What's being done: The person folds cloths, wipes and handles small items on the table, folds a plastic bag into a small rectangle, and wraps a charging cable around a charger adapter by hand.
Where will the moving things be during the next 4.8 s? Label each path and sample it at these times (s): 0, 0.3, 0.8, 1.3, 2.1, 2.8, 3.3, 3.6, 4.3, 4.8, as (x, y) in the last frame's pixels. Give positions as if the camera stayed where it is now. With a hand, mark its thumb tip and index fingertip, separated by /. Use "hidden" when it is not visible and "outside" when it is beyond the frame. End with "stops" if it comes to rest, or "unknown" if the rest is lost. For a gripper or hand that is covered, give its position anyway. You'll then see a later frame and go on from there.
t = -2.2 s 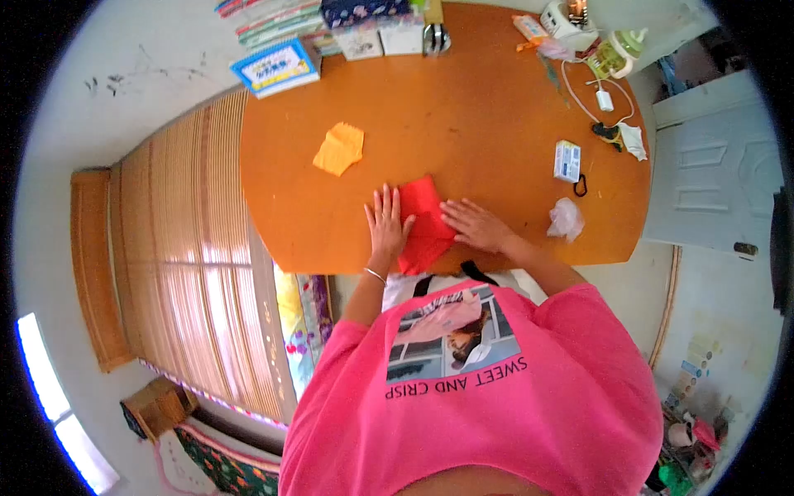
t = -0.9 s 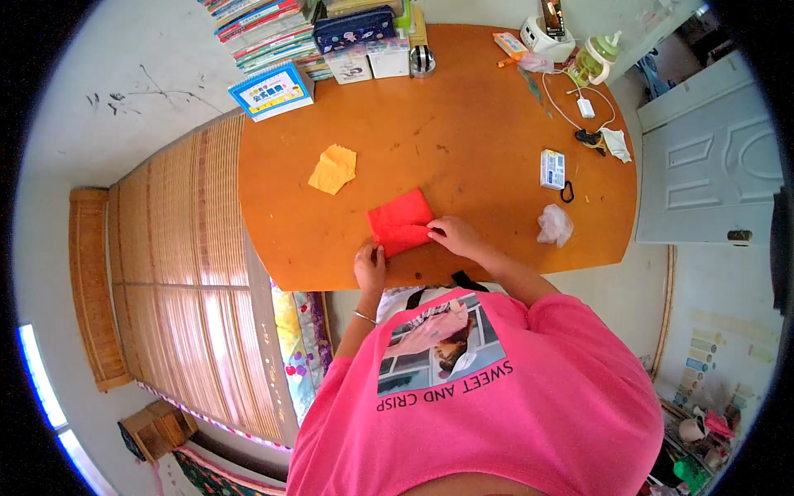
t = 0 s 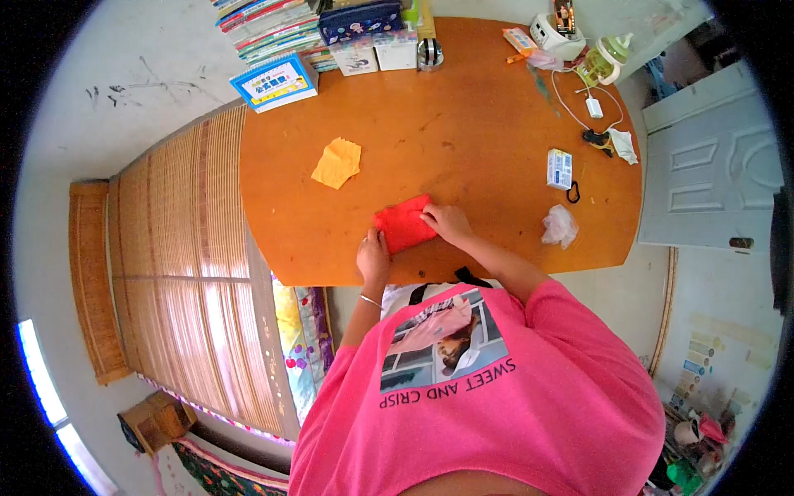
left hand: (383, 232)/(376, 235) (380, 232)/(372, 235) (402, 238)/(394, 218) (366, 246)/(358, 239) (395, 246)/(387, 248) (398, 249)/(387, 251) (393, 246)/(386, 254) (391, 240)/(380, 244) (406, 235)/(388, 214) (400, 252)/(391, 239)
right hand: (423, 217)/(430, 215) (422, 217)/(427, 212) (425, 218)/(430, 206) (438, 210)/(437, 197) (391, 236)/(390, 235) (395, 242)/(394, 239) (424, 216)/(427, 208) (436, 222)/(439, 215) (431, 232)/(428, 204) (431, 268)/(433, 261)

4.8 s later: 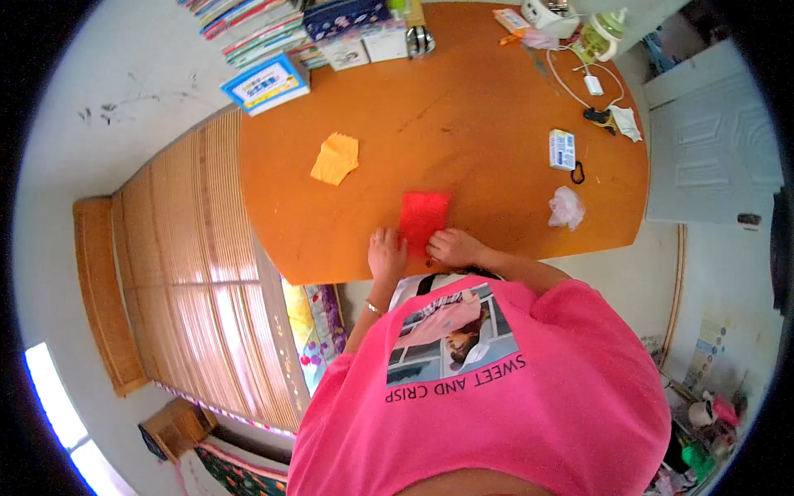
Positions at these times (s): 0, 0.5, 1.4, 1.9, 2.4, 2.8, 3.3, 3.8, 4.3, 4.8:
red cloth: (423, 222) (422, 223) (420, 218) (422, 215) (420, 213) (417, 215) (427, 215) (427, 224) (424, 217) (409, 198)
left hand: (405, 244)/(395, 232) (422, 254)/(425, 245) (407, 218)/(403, 221) (407, 209)/(399, 215) (407, 207)/(398, 210) (405, 210)/(397, 221) (425, 219)/(409, 198) (434, 230)/(418, 201) (429, 235)/(417, 199) (397, 200)/(397, 199)
right hand: (437, 258)/(439, 251) (436, 216)/(432, 207) (433, 208)/(438, 208) (433, 201)/(441, 202) (431, 198)/(439, 201) (431, 199)/(439, 200) (429, 200)/(437, 202) (428, 239)/(421, 205) (438, 223)/(431, 211) (424, 195)/(425, 192)

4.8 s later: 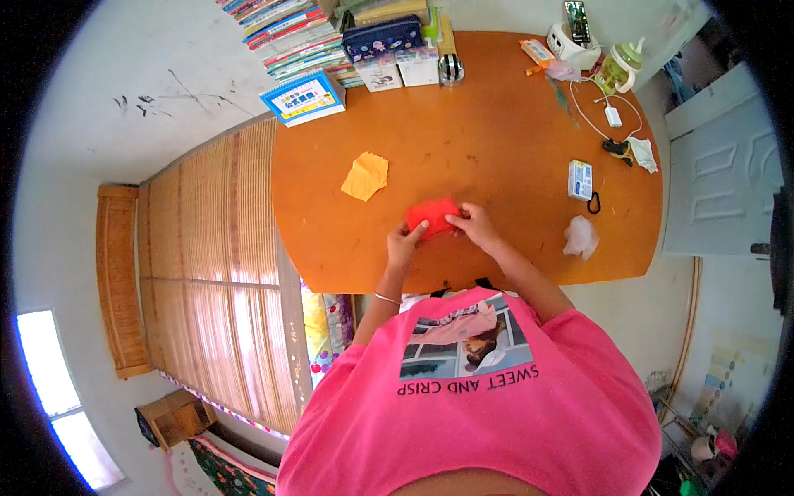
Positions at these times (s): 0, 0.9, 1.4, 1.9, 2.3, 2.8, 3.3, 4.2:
red cloth: (433, 218) (416, 184) (373, 81) outside stops
small black and yellow tool: (617, 149) (617, 149) (617, 149) (617, 149) (617, 149) (617, 149) (612, 144) (366, 178)
left hand: (421, 220)/(422, 218) (401, 199)/(402, 199) (363, 92)/(364, 88) outside (402, 73)/(401, 65) (402, 241)/(402, 235) (404, 244)/(403, 235) (363, 174)/(357, 173)
right hand: (447, 216)/(448, 214) (439, 191)/(437, 194) (475, 187)/(472, 190) (474, 186)/(473, 191) (477, 190)/(474, 194) (611, 151)/(620, 139) (612, 146)/(614, 142) (375, 185)/(378, 178)

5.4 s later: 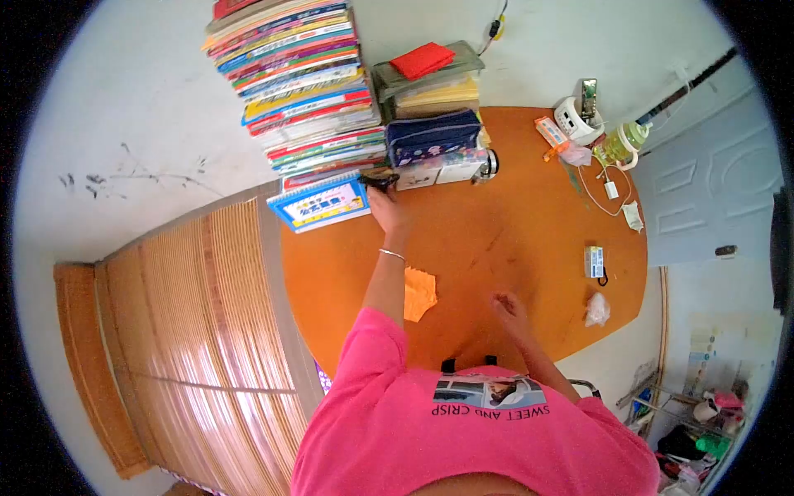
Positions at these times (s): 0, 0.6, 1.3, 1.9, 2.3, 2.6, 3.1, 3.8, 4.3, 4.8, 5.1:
yellow-orange wiping cloth: (418, 294) (418, 294) (418, 294) (461, 326) (462, 332) (462, 332) (462, 332) (462, 332) (502, 337) (550, 299) (535, 325)
small blue and white box: (594, 262) (594, 262) (594, 262) (593, 258) (511, 298) (502, 299) (505, 297) (515, 312) (515, 314) (512, 311) (528, 321)
orange packet with white label: (551, 131) (551, 131) (551, 131) (551, 131) (551, 131) (551, 131) (551, 154) (559, 317) (597, 343) stops
left hand: (390, 187)/(375, 183) (388, 181)/(373, 185) (398, 224)/(387, 211) (473, 336)/(471, 316) (521, 312)/(512, 283) (506, 314)/(502, 285) (511, 312)/(505, 283) (517, 327)/(506, 303) (513, 345)/(506, 339) (514, 324)/(501, 291) (540, 348)/(517, 312)
right hand: (495, 302)/(494, 293) (504, 323)/(502, 320) (526, 344)/(524, 340) (587, 266)/(604, 257) (557, 236)/(561, 220) (549, 149)/(560, 135) (549, 165)/(557, 149) (533, 326)/(543, 296) (542, 340)/(534, 334) (554, 319)/(549, 305) (537, 357)/(534, 327)

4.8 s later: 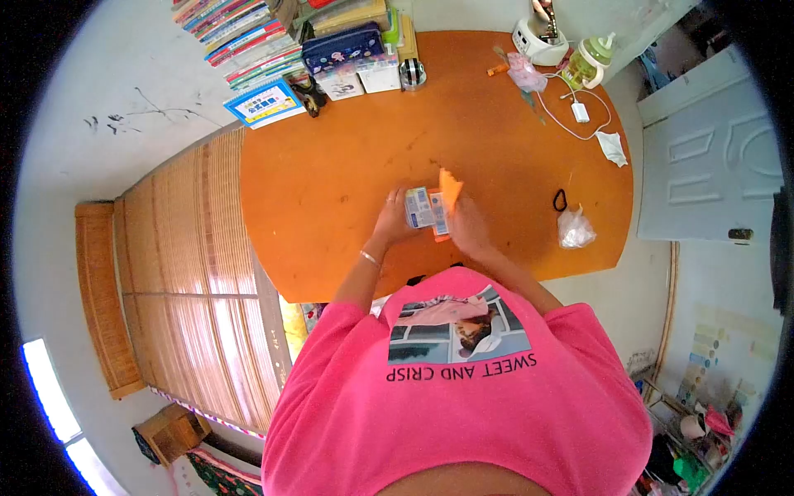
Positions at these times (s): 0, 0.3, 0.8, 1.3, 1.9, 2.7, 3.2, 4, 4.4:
yellow-orange wiping cloth: (450, 190) (421, 211) (448, 198) (415, 213) (443, 199) (397, 206) (374, 240) (427, 220) (436, 222)
small blue and white box: (419, 207) (416, 207) (408, 207) (384, 223) (373, 211) (349, 228) (349, 228) (349, 228) (363, 217)
orange packet with white label: (439, 216) (439, 216) (439, 216) (439, 216) (439, 216) (378, 227) (344, 219) (347, 234) (422, 193)
left hand: (424, 223)/(408, 184) (430, 241)/(394, 191) (426, 242)/(393, 185) (392, 218)/(382, 196) (345, 213)/(369, 197) (366, 199)/(401, 194) (321, 217)/(361, 198) (332, 223)/(340, 216) (390, 230)/(360, 206)
right hand: (442, 205)/(446, 194) (413, 243)/(412, 208) (466, 189)/(445, 187) (415, 249)/(409, 216) (460, 206)/(453, 205) (384, 252)/(393, 214) (380, 279)/(374, 244) (400, 241)/(407, 217) (420, 198)/(421, 197)

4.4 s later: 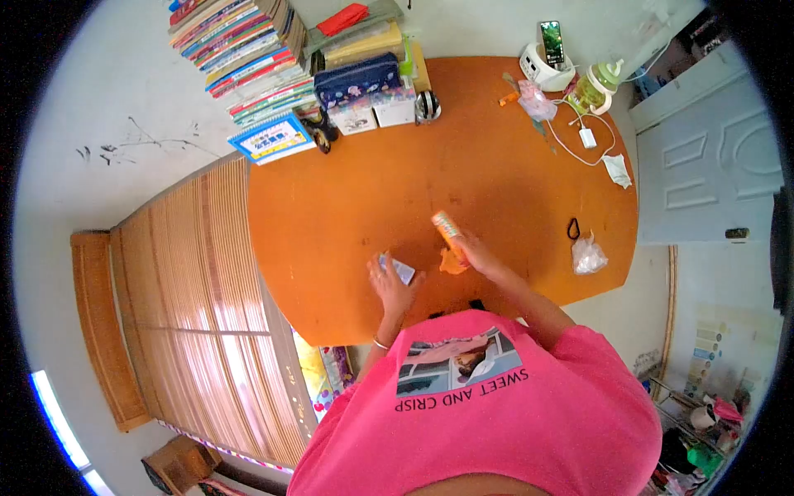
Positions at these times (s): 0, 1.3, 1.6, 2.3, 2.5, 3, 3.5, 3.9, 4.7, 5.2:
small blue and white box: (397, 268) (463, 100) (436, 59) stops
orange packet with white label: (449, 236) (439, 80) stops
small orange tube: (507, 99) (507, 99) (507, 99) (485, 99) (458, 57) (433, 62) stops
pinkish plastic bag with red print: (536, 102) (536, 102) (536, 102) (536, 102) (536, 102) (536, 102) (496, 133) (476, 246) (480, 280) (470, 290)
left hand: (419, 275)/(387, 251) (461, 149)/(437, 111) (427, 171)/(402, 152) unknown
right hand: (448, 241)/(445, 238) (478, 124)/(468, 91) (445, 73)/(446, 45) (500, 102)/(501, 99) (456, 64)/(463, 62) (487, 69)/(493, 70) (507, 139)/(506, 136) (492, 223)/(491, 216) (527, 262)/(512, 253) (516, 291)/(515, 278)

